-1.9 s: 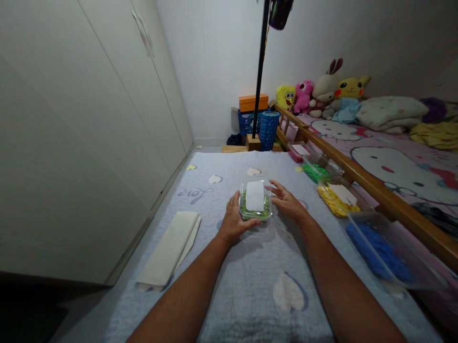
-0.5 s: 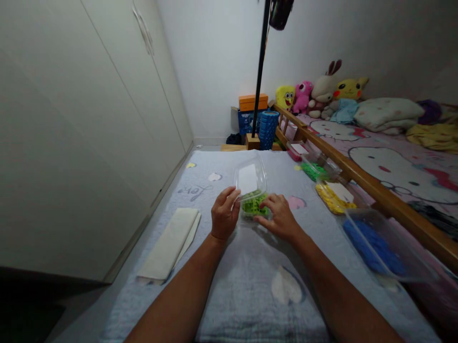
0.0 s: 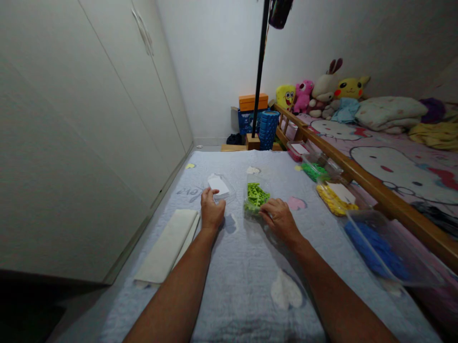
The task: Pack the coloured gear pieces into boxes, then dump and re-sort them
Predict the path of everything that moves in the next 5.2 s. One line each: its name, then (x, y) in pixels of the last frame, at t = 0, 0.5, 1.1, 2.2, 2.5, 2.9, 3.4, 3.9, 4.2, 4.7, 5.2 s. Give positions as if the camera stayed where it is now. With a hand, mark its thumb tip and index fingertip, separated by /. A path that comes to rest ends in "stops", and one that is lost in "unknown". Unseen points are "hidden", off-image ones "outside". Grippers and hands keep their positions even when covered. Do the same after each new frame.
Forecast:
small clear plastic box: (256, 200) (253, 193) (259, 195) (245, 203) (242, 206) (242, 207) (242, 207) (243, 207) (242, 204) (219, 183) (209, 174)
clear lid with white label: (218, 185) (215, 186) (216, 184) (226, 183) (239, 197) (240, 198) (241, 200) (242, 199) (242, 197) (218, 176) (209, 167)
lime green gear pieces: (256, 197) (252, 191) (265, 193) stops
left hand: (219, 201)/(219, 193) (215, 204)/(213, 192) (212, 201)/(211, 189) (216, 199)/(214, 188) (233, 210)/(229, 203) (228, 208)/(221, 201) (233, 210)/(227, 206) (234, 209)/(227, 204) (234, 211)/(228, 216) (212, 193)/(207, 193) unknown
right hand: (260, 212)/(260, 215) (262, 206)/(263, 208) (266, 203)/(269, 205) (261, 219)/(255, 204) (261, 213)/(257, 204) (256, 212)/(257, 204) (258, 208)/(259, 204) (257, 209)/(259, 203) (258, 208)/(260, 203) (252, 216)/(254, 206) (252, 218)/(251, 208)

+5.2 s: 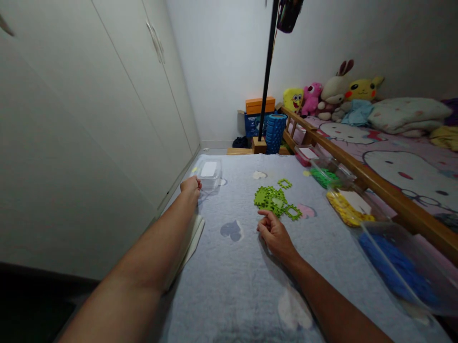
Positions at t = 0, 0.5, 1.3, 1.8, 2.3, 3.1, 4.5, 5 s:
small clear plastic box: (215, 179) (209, 171) (209, 168) stops
clear lid with white label: (215, 172) (209, 165) (209, 161) stops
large translucent plastic box: (402, 271) (402, 271) (402, 271) (402, 271) (431, 277) (293, 251) (248, 223) (249, 216)
large translucent lid: (411, 265) (411, 265) (411, 265) (411, 265) (438, 271) (295, 244) hidden (279, 209)
blue gear pieces: (396, 269) (396, 269) (396, 269) (396, 269) (353, 259) (289, 244) (249, 224) (249, 218)
right hand: (258, 225)/(257, 215) (258, 226)/(256, 218) (260, 225)/(255, 219) (336, 222)/(337, 216) (370, 234)/(361, 228) (275, 235)/(279, 214) unknown

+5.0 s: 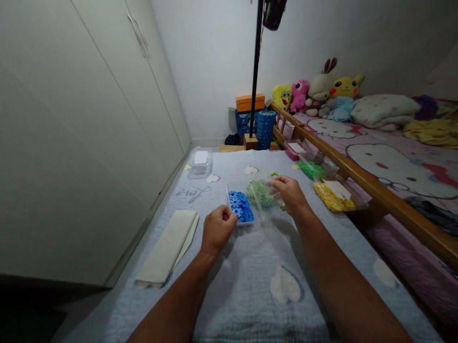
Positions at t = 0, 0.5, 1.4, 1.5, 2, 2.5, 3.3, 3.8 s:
large translucent plastic box: (240, 206) (240, 205) (241, 194) (247, 189) (251, 181) (248, 191) (248, 196) (252, 196)
large translucent lid: (268, 197) (298, 179) (277, 190) (273, 190) (279, 185) (267, 186) (248, 189) (252, 191)
blue gear pieces: (240, 207) (239, 207) (242, 193) (246, 199) (242, 212) stops
left hand: (233, 216)/(231, 222) (230, 215)/(226, 215) (245, 198)/(245, 202) (253, 202)/(253, 206) (250, 197)/(250, 205) (236, 200)/(230, 197) (238, 200)/(233, 201) (240, 203)/(235, 205)
right hand: (269, 182)/(271, 185) (304, 170)/(300, 172) (282, 182)/(277, 177) (280, 185)/(276, 180) (290, 190)/(284, 181) (270, 197)/(262, 186) (239, 211)/(237, 203) (264, 192)/(264, 190)

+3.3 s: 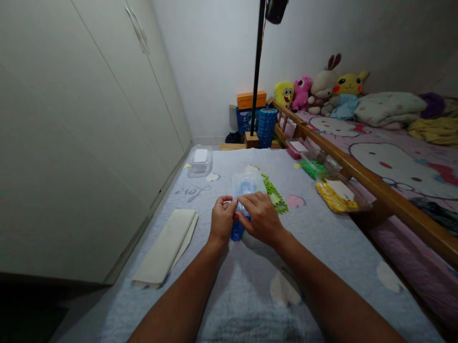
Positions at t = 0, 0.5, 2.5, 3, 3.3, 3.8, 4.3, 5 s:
large translucent plastic box: (248, 195) (252, 196) (199, 151) (199, 150) (198, 148) (198, 148) (196, 147) (194, 146)
large translucent lid: (248, 189) (252, 191) (198, 145) (198, 144) (197, 143) stops
left hand: (238, 200)/(232, 200) (240, 202)/(235, 204) (187, 153)/(185, 157) (208, 166)/(207, 163) stops
right hand: (239, 211)/(237, 203) (265, 192)/(265, 189) (288, 191)/(288, 187) stops

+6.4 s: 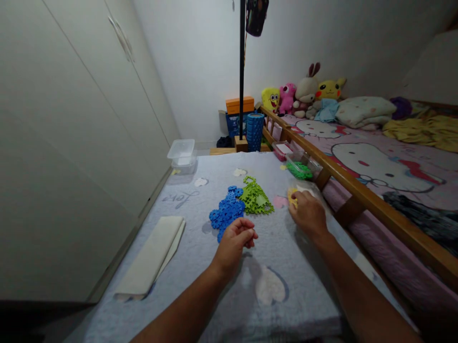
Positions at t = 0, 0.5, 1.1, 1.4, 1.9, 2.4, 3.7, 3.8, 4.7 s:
clear plastic box: (303, 203) (281, 207) (277, 212) (269, 214) (256, 211) (259, 214) (259, 214) (259, 214) (226, 191)
clear lid with torn label: (305, 194) (283, 202) (279, 207) (271, 207) (257, 203) (260, 205) (267, 206) (268, 205) (273, 206)
yellow gear pieces: (293, 198) (272, 205) (267, 211) (260, 212) (251, 213) (257, 218) (254, 214) (253, 213) (223, 193)
left hand: (254, 233)/(251, 229) (268, 233)/(264, 222) (262, 222)/(261, 221) (252, 218)/(252, 216) (247, 218)/(244, 217) (249, 218)/(241, 218) (242, 213)/(243, 219) (243, 212)/(243, 219) (216, 203)/(212, 209)
right hand: (293, 203)/(292, 200) (270, 219)/(272, 213) (265, 221)/(261, 221) (252, 221)/(247, 221) (247, 226)/(251, 222) (270, 192)/(271, 191) (278, 180)/(279, 183) (279, 179)/(281, 182) (287, 188)/(288, 186)

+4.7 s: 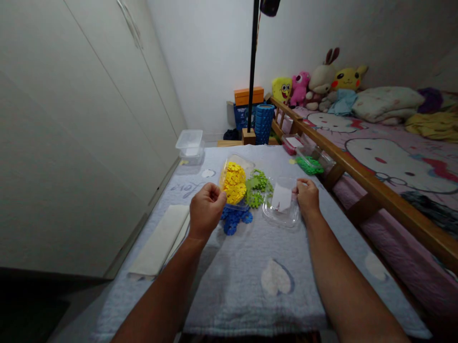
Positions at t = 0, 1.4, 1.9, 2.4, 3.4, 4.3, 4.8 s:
clear plastic box: (235, 182) (247, 184) (264, 207) (261, 206) (187, 180) (184, 178) (182, 176)
clear lid with torn label: (281, 200) (280, 194) (268, 199) (263, 198) (188, 171) (184, 169) (182, 168)
yellow gear pieces: (234, 183) (235, 194) stops
left hand: (224, 194)/(220, 200) (235, 196)/(227, 202) (251, 205)/(246, 212) (249, 209)/(241, 211) (176, 178)/(171, 180) (167, 175)/(164, 181) (202, 195)/(193, 186)
right hand: (296, 183)/(298, 181) (294, 179)/(296, 179) (281, 182)/(283, 183) (278, 181)/(282, 181) (278, 185)/(280, 184) (279, 186)/(282, 185) (280, 189)/(280, 187)

